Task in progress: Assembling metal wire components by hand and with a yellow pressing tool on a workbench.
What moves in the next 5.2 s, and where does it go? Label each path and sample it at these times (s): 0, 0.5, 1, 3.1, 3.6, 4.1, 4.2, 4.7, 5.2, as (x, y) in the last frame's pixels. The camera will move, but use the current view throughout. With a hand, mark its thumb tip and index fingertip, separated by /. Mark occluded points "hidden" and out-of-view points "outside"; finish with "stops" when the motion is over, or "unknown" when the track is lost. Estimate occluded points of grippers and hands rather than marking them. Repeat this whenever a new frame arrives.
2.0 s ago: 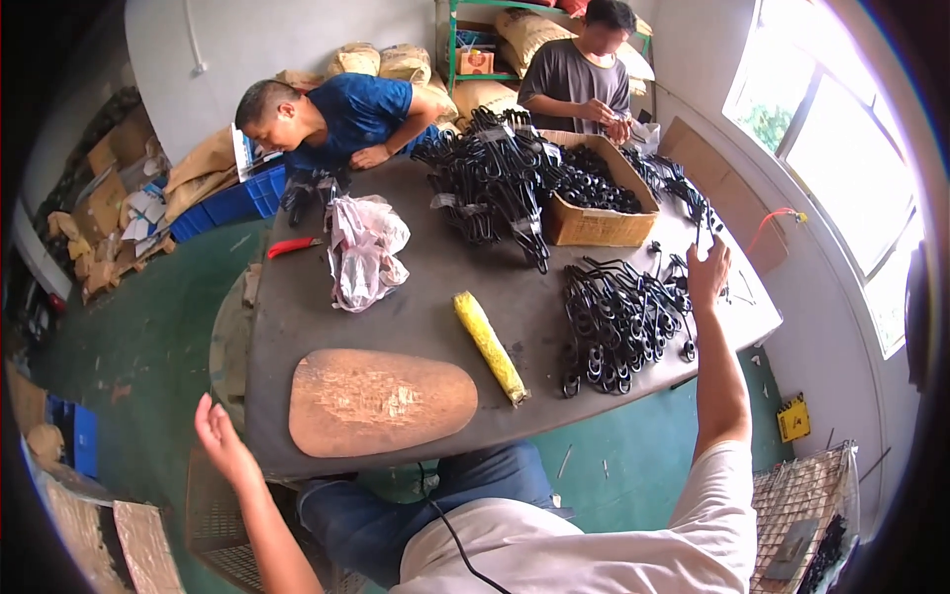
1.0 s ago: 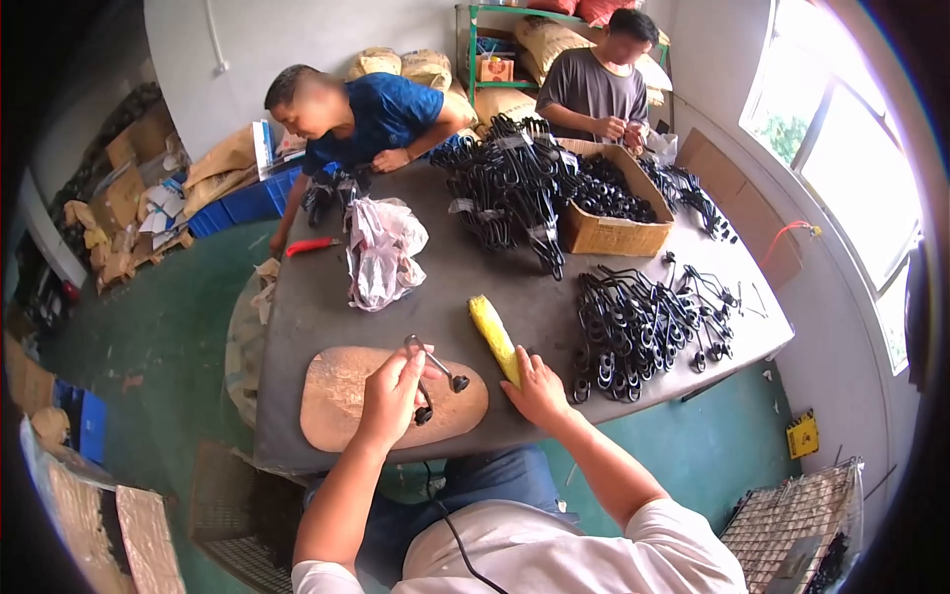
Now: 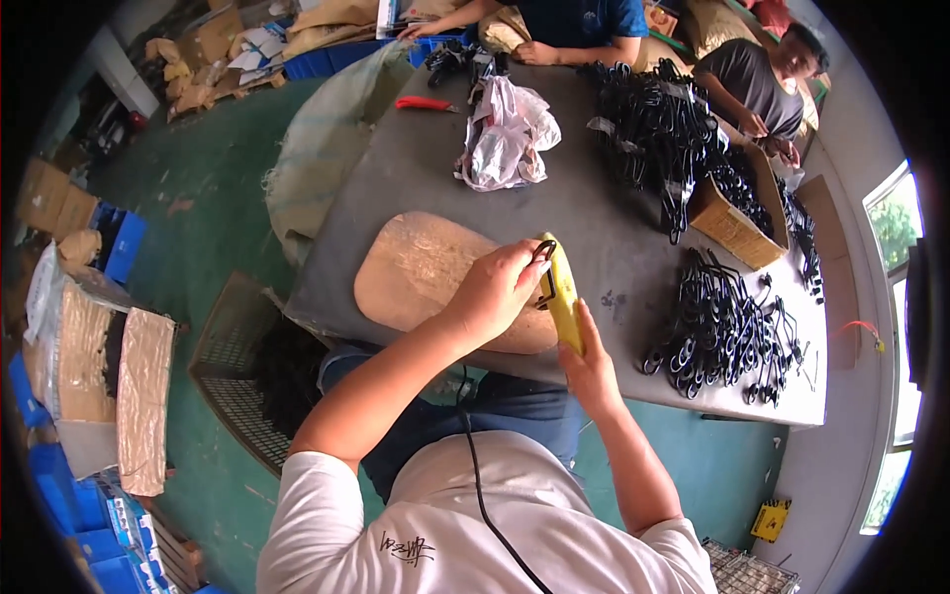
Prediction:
yellow tape-wrapped bar tool: (563, 297) (652, 292) (575, 274) (586, 285) stops
black wire hook with round caps: (545, 272) (555, 294) (468, 288) hidden hidden hidden hidden hidden hidden
left hand: (542, 265)/(540, 255) (562, 297)/(545, 284) (447, 266)/(445, 251) (374, 290)/(363, 255) (408, 308)/(401, 271) (429, 314)/(423, 278) (432, 318)/(428, 281) (419, 323)/(413, 291) (429, 323)/(425, 292)
right hand: (565, 345)/(582, 301) (598, 364)/(642, 320) (589, 316)/(606, 286) (742, 310)/(752, 308) (763, 331)/(755, 339) (755, 328)/(756, 342) (750, 331)/(753, 345) (750, 340)/(749, 339) (726, 295)/(739, 286)

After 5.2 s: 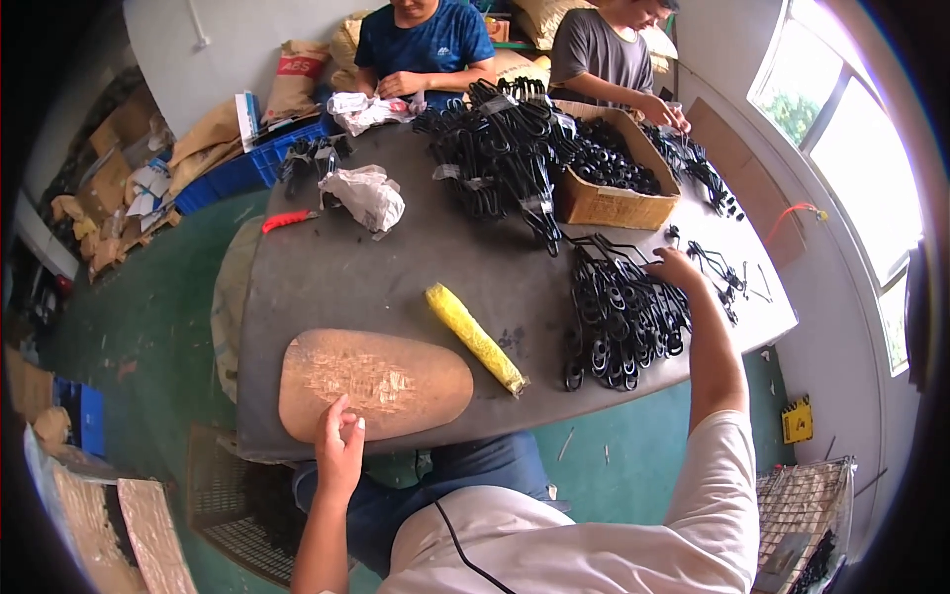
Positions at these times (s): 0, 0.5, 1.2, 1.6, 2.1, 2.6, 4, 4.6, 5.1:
yellow tape-wrapped bar tool: (475, 339) (475, 339) (475, 339) (475, 339) (475, 339) (475, 339) (520, 333) (521, 328) (499, 347)
black wire hook with round caps: hidden (672, 238) (671, 238) (676, 243) (701, 255) (590, 241) (401, 353) (401, 367) (429, 350)
left hand: (358, 425)/(344, 399) (363, 420)/(353, 397) (367, 421)/(361, 404) (368, 422)/(363, 407) (372, 426)/(368, 410) (462, 391)/(433, 336) (394, 328)/(383, 334) (405, 349)/(394, 350) (438, 351)/(422, 349)
right hand: (644, 269)/(655, 253) (666, 240)/(670, 228) (673, 231)/(669, 228) (678, 236)/(673, 238) (705, 247)/(700, 245) (581, 249)/(580, 220) (510, 400)/(536, 331) (515, 394)/(527, 332) (497, 390)/(495, 341)

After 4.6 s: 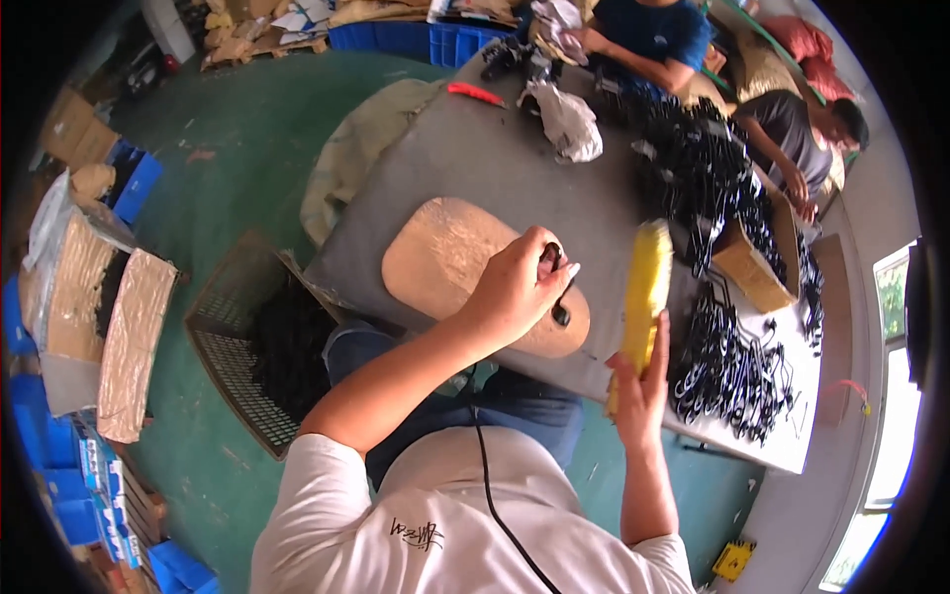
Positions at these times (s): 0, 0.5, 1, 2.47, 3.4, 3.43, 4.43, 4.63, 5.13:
yellow tape-wrapped bar tool: (641, 312) (601, 316) (594, 296) (597, 287) (580, 310) (572, 320) (623, 292) (616, 298) (616, 298)
black wire hook with round caps: (555, 279) (586, 280) (281, 268) hidden hidden hidden hidden hidden hidden
black wire hook with round caps: hidden hidden hidden (525, 274) (569, 271) (567, 270) (530, 277) (413, 270) hidden
left hand: (571, 265)/(557, 260) (594, 286)/(578, 275) (250, 251)/(264, 240) (524, 241)/(537, 245) (569, 255)/(554, 254) (569, 257)/(555, 255) (538, 256)/(532, 252) (384, 237)/(395, 238) (232, 315)/(206, 314)
right hand: (622, 362)/(658, 317) (592, 351)/(613, 309) (733, 330)/(741, 324) (601, 330)/(624, 303) (576, 360)/(596, 309) (576, 359)/(596, 309) (619, 332)/(635, 298) (660, 324)/(664, 302) (729, 352)/(735, 343)

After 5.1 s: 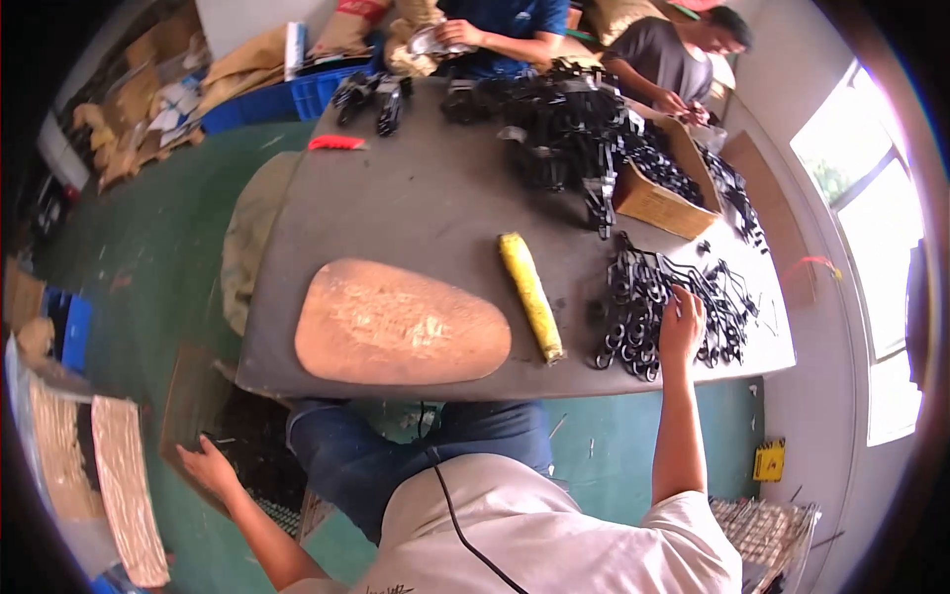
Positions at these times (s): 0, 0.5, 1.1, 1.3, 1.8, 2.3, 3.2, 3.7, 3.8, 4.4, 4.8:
yellow tape-wrapped bar tool: (530, 297) (530, 297) (530, 297) (531, 287) (557, 328) (508, 323) (533, 314) stops
black wire hook with round caps: hidden hidden (475, 338) (456, 318) (456, 316) (458, 315) (394, 326) (193, 397) hidden hidden hidden
black wire hook with round caps: hidden hidden hidden hidden hidden hidden hidden hidden hidden (636, 243) (611, 238)
left hand: (195, 434)/(172, 440) (287, 342)/(262, 316) (473, 298)/(488, 296) (459, 285)/(467, 282) (462, 283)/(453, 282) (463, 292)/(455, 290) (376, 323)/(374, 323) (195, 387)/(189, 385) (213, 383)/(197, 376) (380, 344)/(371, 322) (461, 321)/(452, 289)
right hand: (670, 298)/(674, 287) (678, 294)/(690, 285) (500, 358)/(523, 306) (531, 321)/(557, 283) (555, 358)/(563, 321) (519, 368)/(522, 316) (542, 340)/(549, 303) (645, 267)/(664, 259) (640, 265)/(659, 256) (654, 285)/(671, 259) (640, 285)/(658, 242)

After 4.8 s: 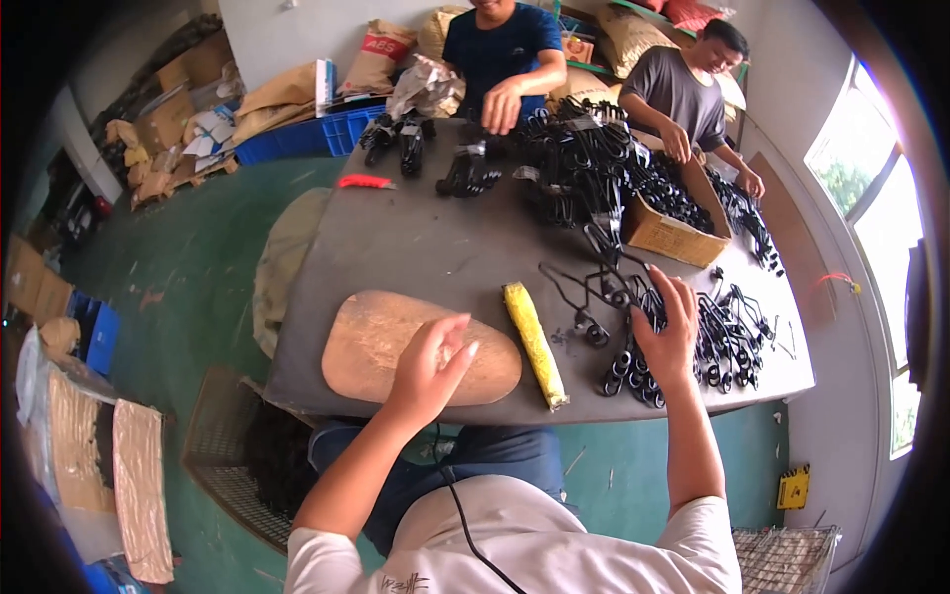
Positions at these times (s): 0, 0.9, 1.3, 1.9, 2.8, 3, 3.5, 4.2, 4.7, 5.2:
yellow tape-wrapped bar tool: (534, 345) (534, 345) (534, 345) (534, 345) (552, 396) (530, 385) (495, 364) (505, 365) (510, 354) (510, 354)
black wire hook with round caps: (613, 267) (476, 345) (460, 322) (398, 311) (486, 311) (458, 322) (464, 333) (468, 352) (266, 376) hidden
black wire hook with round caps: hidden (521, 357) (473, 415) (596, 292) hidden hidden (585, 294) (585, 294) (590, 292) (526, 318)
black wire hook with round caps: (576, 294) (553, 295) stops
left hand: (472, 348)/(464, 318) (442, 336)/(455, 339) (440, 326)/(452, 320) (405, 310)/(400, 299) (493, 302)/(494, 310) (458, 309)/(456, 310) (463, 323)/(459, 322) (487, 350)/(462, 350) (240, 371)/(260, 362) (249, 413)/(232, 409)
right hand: (643, 311)/(657, 268) (532, 369)/(510, 337) (503, 389)/(468, 374) (609, 312)/(611, 289) (567, 399)/(558, 387) (548, 404)/(560, 358) (511, 397)/(511, 346) (514, 407)/(519, 358) (599, 308)/(604, 269) (650, 265)/(637, 245)

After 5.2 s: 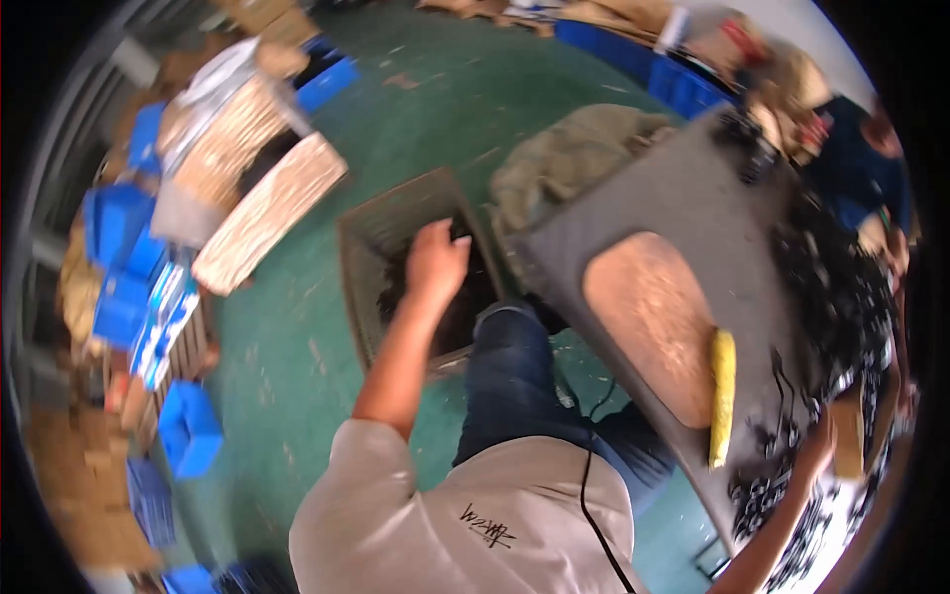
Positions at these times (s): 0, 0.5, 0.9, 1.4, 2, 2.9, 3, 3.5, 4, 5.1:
yellow tape-wrapped bar tool: (723, 396) (723, 396) (711, 396) (775, 411) (781, 419) (719, 393) (719, 393) (719, 393) (719, 396) (796, 418)
black wire hook with round caps: (765, 388) (715, 354) (741, 346) (729, 341) (749, 372) (505, 250) (450, 235) hidden hidden hidden
black wire hook with round caps: (785, 398) (785, 398) (785, 398) (785, 398) (785, 398) (771, 388) (770, 385) (676, 342) (709, 349) (720, 365)
left hand: (462, 239)/(446, 222) (732, 355)/(731, 364) (743, 334)/(738, 351) (725, 324)/(710, 317) (733, 367)/(727, 354) (483, 216)/(492, 215) (439, 216)/(445, 213) (689, 324)/(690, 321) (733, 340)/(725, 339) (731, 372)/(726, 359)
right hand: (819, 427)/(826, 403) (705, 402)/(721, 379) (699, 416)/(730, 393) (742, 443)/(785, 417) (754, 448)/(797, 426) (764, 416)/(779, 408) (761, 417)/(767, 414) (672, 401)/(681, 387) (705, 419)/(717, 406) (746, 456)/(791, 435)

